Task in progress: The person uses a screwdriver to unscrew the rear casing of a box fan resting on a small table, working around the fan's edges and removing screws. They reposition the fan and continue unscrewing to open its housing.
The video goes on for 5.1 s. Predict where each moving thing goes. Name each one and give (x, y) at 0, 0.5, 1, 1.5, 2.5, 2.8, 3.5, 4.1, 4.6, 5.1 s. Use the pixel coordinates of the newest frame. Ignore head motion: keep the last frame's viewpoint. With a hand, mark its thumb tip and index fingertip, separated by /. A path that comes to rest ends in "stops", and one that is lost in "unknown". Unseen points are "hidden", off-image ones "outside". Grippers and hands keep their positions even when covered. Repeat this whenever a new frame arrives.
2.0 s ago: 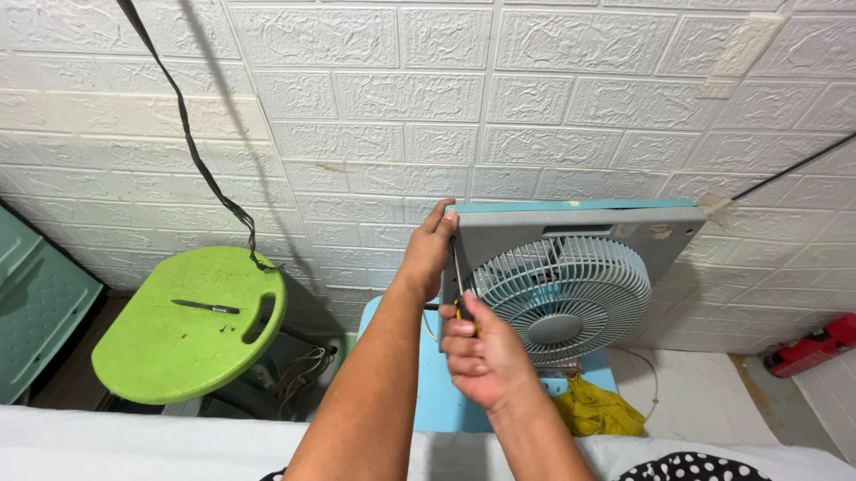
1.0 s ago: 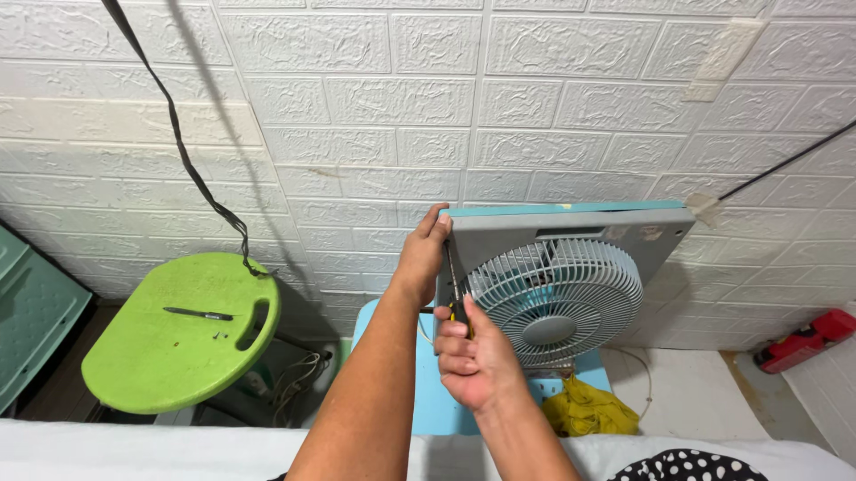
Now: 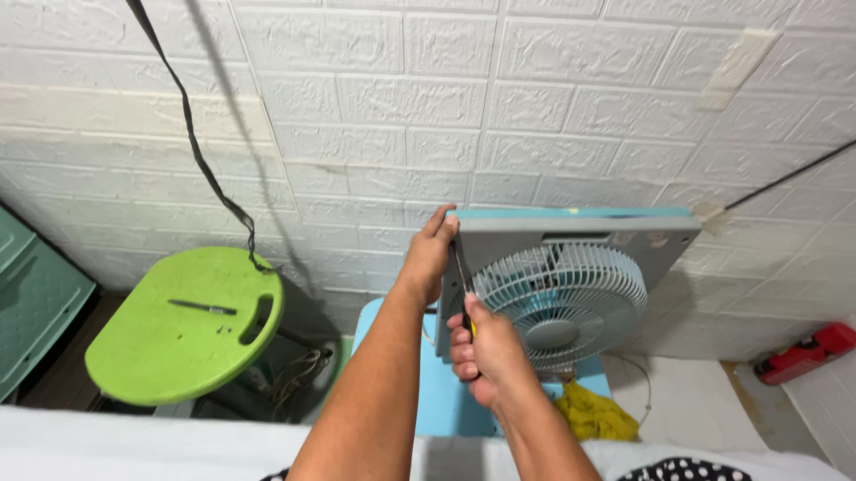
grey and blue box fan: (559, 287) (559, 287) (558, 288) (560, 289) (560, 288) (562, 288) (561, 287) (558, 283) (546, 268) (544, 266)
yellow and black screwdriver: (467, 301) (468, 304) (463, 305) (458, 299) (470, 302) (471, 308) (472, 303) (485, 320) (528, 317) (450, 351)
left hand: (454, 219)/(457, 206) (454, 219)/(459, 207) (454, 220)/(459, 208) (454, 220)/(458, 208) (453, 221)/(458, 210) (454, 218)/(458, 207) (454, 220)/(458, 209) (449, 209)/(445, 196) (441, 208)/(440, 193) (400, 278)/(394, 269)
right hand: (473, 300)/(459, 325) (475, 294)/(455, 320) (466, 306)/(452, 326) (472, 304)/(458, 307) (482, 295)/(463, 312) (467, 307)/(464, 318) (480, 299)/(467, 308) (498, 315)/(474, 330) (541, 315)/(515, 329) (460, 352)/(450, 372)

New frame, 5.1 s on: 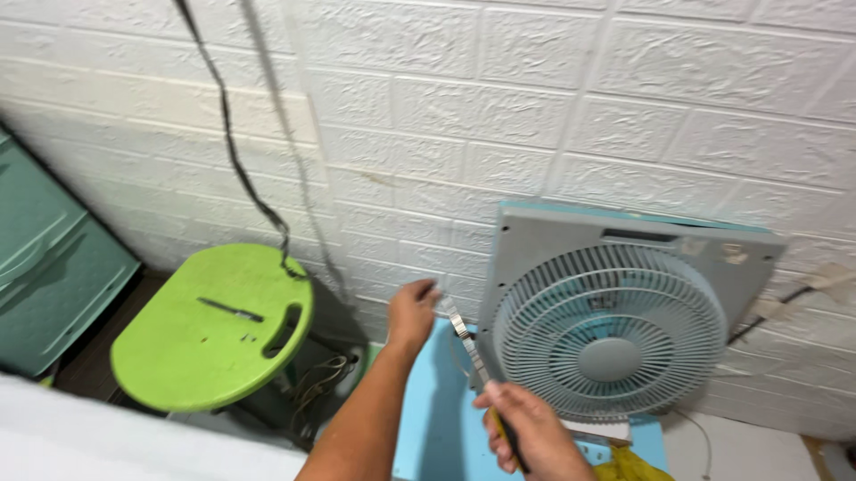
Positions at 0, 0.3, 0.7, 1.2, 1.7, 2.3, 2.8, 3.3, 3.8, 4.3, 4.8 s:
yellow and black screwdriver: (484, 385) (429, 416) (430, 415) (438, 410) (436, 417) (486, 397) (563, 413) (592, 424) (600, 424) (625, 413) (655, 368)
small metal screw: (253, 339) hidden hidden hidden hidden (420, 316) (504, 323) (542, 335) (550, 335) (632, 320) (657, 283)
left hand: (437, 291)/(432, 280) (289, 333)/(283, 324) (272, 353)/(278, 336) (263, 346)/(267, 340) (252, 330)/(244, 319) (412, 311)/(421, 305) (479, 310)/(490, 306) (507, 312)/(514, 314) (515, 309)/(520, 312) (582, 294)/(575, 291) (610, 274)/(598, 267)
right hand: (496, 389)/(482, 408) (428, 421)/(429, 446) (429, 415)/(428, 444) (441, 411)/(439, 443) (433, 421)/(433, 447) (483, 414)/(492, 404) (558, 430)/(575, 422) (591, 444)/(608, 417) (599, 444)/(620, 424) (625, 432)/(628, 441) (650, 392)/(660, 378)

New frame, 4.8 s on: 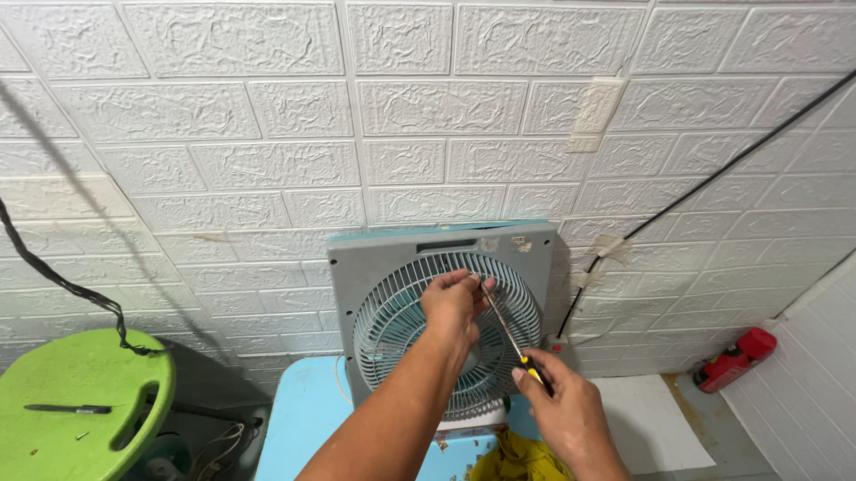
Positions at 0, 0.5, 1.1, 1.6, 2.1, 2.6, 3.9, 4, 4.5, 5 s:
grey and blue box fan: (444, 325) (444, 325) (444, 325) (444, 325) (444, 325) (448, 317) (453, 333) (453, 335) stops
yellow and black screwdriver: (519, 351) (512, 309) (505, 285) (502, 279) (499, 283) (497, 287) (514, 325) (513, 330) (515, 347) (514, 346)
small metal screw: (479, 281) (476, 254) (473, 246) hidden hidden hidden hidden hidden hidden hidden
left hand: (475, 278)/(465, 274) (463, 254)/(462, 250) (454, 246)/(462, 244) (464, 243)/(475, 244) (468, 247)/(467, 240) (443, 237)/(441, 219) (472, 258)/(457, 235) (472, 258)/(461, 236) (473, 267)/(469, 250) (474, 271)/(483, 246)
right hand: (516, 374)/(526, 359) (512, 327)/(521, 313) (504, 294)/(508, 304) (496, 285)/(501, 304) (493, 287)/(506, 296) (492, 302)/(512, 292) (500, 340)/(521, 338) (510, 358)/(529, 351) (516, 351)/(506, 363) (508, 352)/(505, 373)

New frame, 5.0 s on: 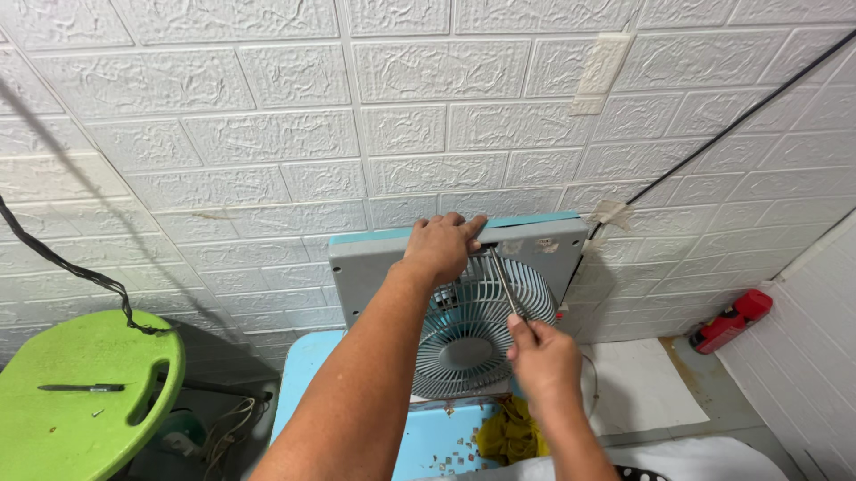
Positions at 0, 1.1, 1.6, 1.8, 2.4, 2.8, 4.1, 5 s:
yellow and black screwdriver: (516, 314) (531, 314) (533, 319) (531, 318) (532, 323) (533, 320) (534, 322) (527, 325)
left hand: (475, 242)/(483, 217) (480, 243)/(490, 219) (481, 244)/(478, 222) (483, 243)/(479, 222) (485, 246)/(480, 222) (484, 247)/(500, 225) (473, 250)/(509, 228) (474, 253)/(505, 231)
right hand: (511, 320)/(507, 341) (527, 318)/(532, 329) (540, 312)/(518, 328) (536, 318)/(530, 329) (532, 324)/(529, 335) (525, 332)/(546, 335) (549, 317)/(524, 329) (532, 315)/(512, 331)

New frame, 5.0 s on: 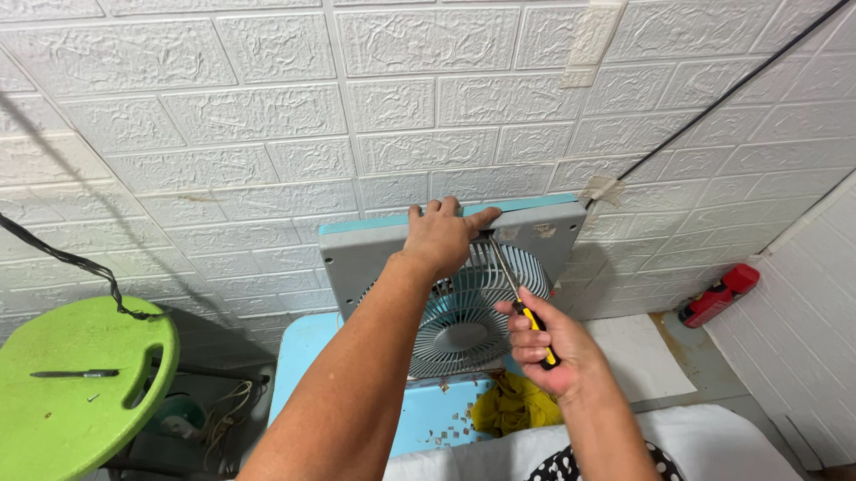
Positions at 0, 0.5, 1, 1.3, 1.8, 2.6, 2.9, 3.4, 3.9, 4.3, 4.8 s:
yellow and black screwdriver: (520, 302) (520, 293) (509, 301) (515, 301) (518, 291) (519, 290) (521, 299) (525, 291) (523, 299) (533, 291) (527, 300)
left hand: (467, 232)/(498, 209) (467, 228)/(493, 208) (465, 231)/(493, 210) (468, 230)/(493, 209) (472, 227)/(496, 206) (475, 231)/(484, 202) (476, 231)/(485, 204) (479, 231)/(472, 204) (475, 237)/(474, 203) (444, 253)/(418, 212) (447, 248)/(421, 217)
right hand: (525, 292)/(505, 309) (520, 304)/(526, 312) (509, 298)/(502, 314) (510, 301)/(511, 312) (516, 292)/(523, 311) (516, 304)/(533, 309) (534, 297)/(510, 312) (523, 304)/(544, 305) (538, 296)/(508, 305) (533, 302)/(537, 303) (528, 295)/(516, 309)

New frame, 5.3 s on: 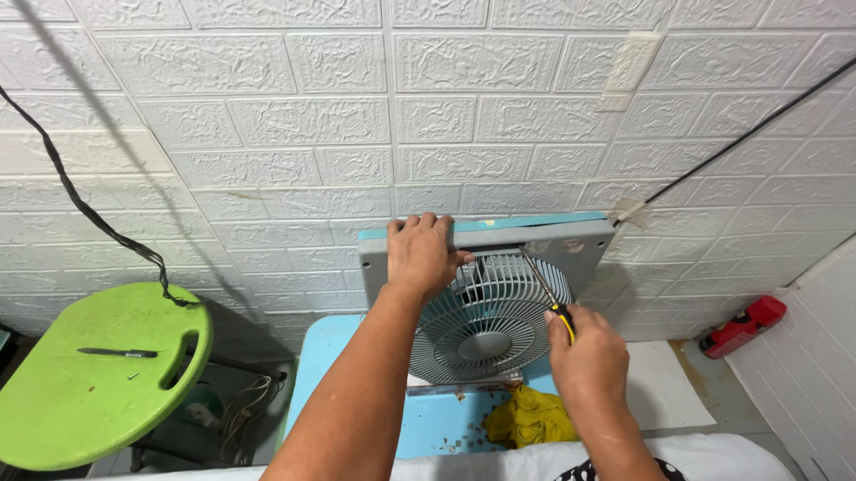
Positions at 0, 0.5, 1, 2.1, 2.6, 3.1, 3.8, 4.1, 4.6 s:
grey and blue box fan: (484, 301) (482, 299) (480, 299) (479, 306) (481, 307) (479, 306) (478, 308) (471, 311) (441, 300)
yellow and black screwdriver: (555, 306) (551, 306) (550, 301) (547, 312) (548, 320) (553, 316) (583, 353) (636, 392) (638, 405)
left hand: (474, 254)/(448, 222) (471, 255)/(448, 221) (470, 256)/(446, 223) (508, 261)/(514, 221) (507, 259)/(515, 221) (505, 259)/(514, 221) (504, 259)/(511, 214) (565, 290)/(542, 224) (518, 269)/(486, 222)
right hand: (550, 313)/(567, 309) (562, 306)/(538, 317) (545, 308)/(559, 318) (541, 324)/(556, 336) (561, 318)/(535, 335) (544, 319)/(549, 340) (594, 352)/(578, 374) (646, 392)/(620, 407) (647, 404)/(627, 417)

